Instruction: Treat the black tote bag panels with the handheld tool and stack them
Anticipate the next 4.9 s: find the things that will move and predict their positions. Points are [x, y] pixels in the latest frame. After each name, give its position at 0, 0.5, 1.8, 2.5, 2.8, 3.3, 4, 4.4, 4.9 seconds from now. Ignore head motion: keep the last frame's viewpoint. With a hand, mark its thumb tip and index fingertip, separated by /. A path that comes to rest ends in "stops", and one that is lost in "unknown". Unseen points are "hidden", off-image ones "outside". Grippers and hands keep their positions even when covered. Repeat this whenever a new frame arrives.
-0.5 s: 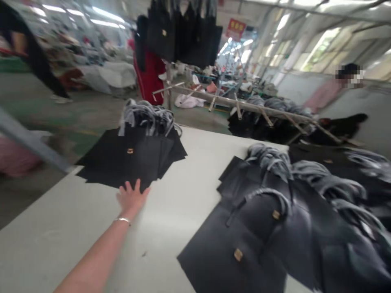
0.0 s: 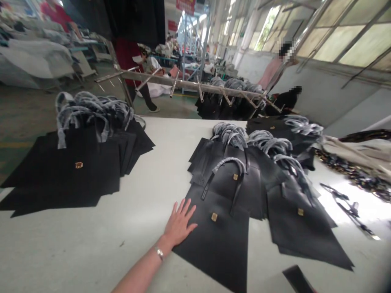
black handheld nozzle tool with hose: hidden outside [311, 278] [291, 276] [287, 273] [253, 269] [233, 275] [230, 278] [306, 284]
black tote panel with gold clasp: [213, 236] outside outside outside outside outside outside outside [242, 280]
left hand: [196, 224]/[198, 207] outside/[216, 282] outside outside/[273, 292] outside/[269, 278] outside outside outside outside/[230, 277]

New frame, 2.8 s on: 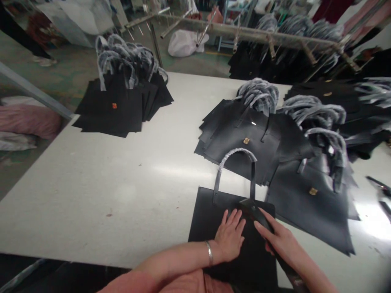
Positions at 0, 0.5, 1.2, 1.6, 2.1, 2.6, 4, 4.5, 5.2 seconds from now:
black handheld nozzle tool with hose: [261, 220] [231, 207] [212, 204] [209, 204] [276, 230] [286, 276] hidden hidden [268, 233]
black tote panel with gold clasp: [233, 238] [229, 235] [233, 230] [233, 228] [222, 216] [218, 213] hidden hidden [217, 224]
left hand: [246, 239]/[245, 221] [213, 237]/[219, 227] [212, 234]/[218, 226] [211, 234]/[217, 227] [203, 218]/[212, 209] [220, 235]/[230, 225] unknown
right hand: [255, 221]/[256, 211] [224, 202]/[225, 196] [204, 201]/[205, 194] [199, 199]/[200, 192] [267, 226]/[270, 216] [283, 265]/[280, 255] unknown

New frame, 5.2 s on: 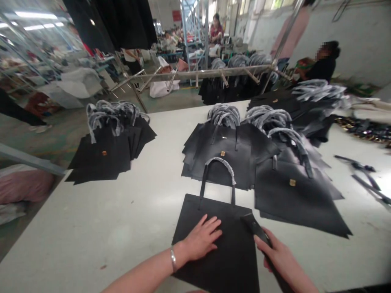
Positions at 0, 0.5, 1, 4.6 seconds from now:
black handheld nozzle tool with hose: [260, 236] [247, 233] [243, 219] [267, 241]
black tote panel with gold clasp: [215, 243] [214, 240] [214, 237] [131, 198]
thick stack of black tote panels: [220, 156] [220, 156] [220, 156] [210, 210]
left hand: [216, 247]/[222, 233] [221, 246]/[225, 234] [220, 246]/[224, 235] [177, 228]/[173, 230]
right hand: [256, 234]/[256, 230] [241, 230]/[241, 225] [236, 218]/[239, 212] [262, 241]/[266, 235]

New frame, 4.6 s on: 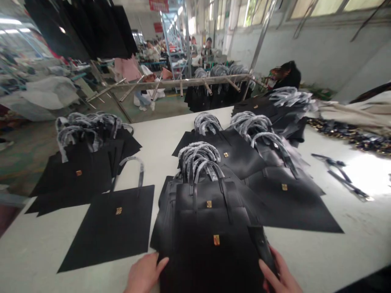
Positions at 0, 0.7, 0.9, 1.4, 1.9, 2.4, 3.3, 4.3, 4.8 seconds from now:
black handheld nozzle tool with hose: [265, 252] [246, 237] [245, 241] [262, 245] [257, 228] [248, 251] [208, 244] [202, 249] [210, 245]
black tote panel with gold clasp: [215, 254] [219, 267] [220, 267] [219, 272] [220, 271] [232, 274] [238, 265] hidden hidden
left hand: [170, 252]/[165, 255] [223, 259]/[225, 237] [223, 259]/[225, 237] [218, 259]/[224, 240] [222, 262]/[224, 240] [237, 265]/[238, 247] [226, 276]/[226, 269] unknown
right hand: [260, 255]/[263, 245] [239, 230]/[237, 225] [237, 230]/[236, 225] [253, 226]/[253, 230] [253, 217]/[253, 220] [240, 249]/[241, 236] [201, 245]/[205, 230] [195, 251]/[201, 235] unknown

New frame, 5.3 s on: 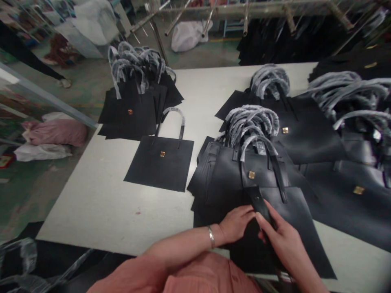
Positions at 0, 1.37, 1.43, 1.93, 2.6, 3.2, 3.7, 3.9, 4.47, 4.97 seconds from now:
black handheld nozzle tool with hose: [263, 212] outside outside outside [338, 276] [312, 256] [296, 232] [273, 222] [259, 207] hidden
black tote panel with gold clasp: [275, 230] [264, 227] [265, 226] [255, 237] [261, 234] [263, 232] [262, 230] [260, 227] [261, 223] [257, 218]
left hand: [249, 220]/[257, 215] [234, 193]/[232, 185] [234, 194]/[233, 186] [269, 192]/[258, 179] [260, 227]/[273, 222] [263, 230]/[269, 222] [259, 230]/[266, 228] [258, 231]/[260, 230] [255, 228]/[255, 228] [256, 200]/[250, 176]
right hand: [256, 213]/[261, 201] outside outside/[343, 291] unknown

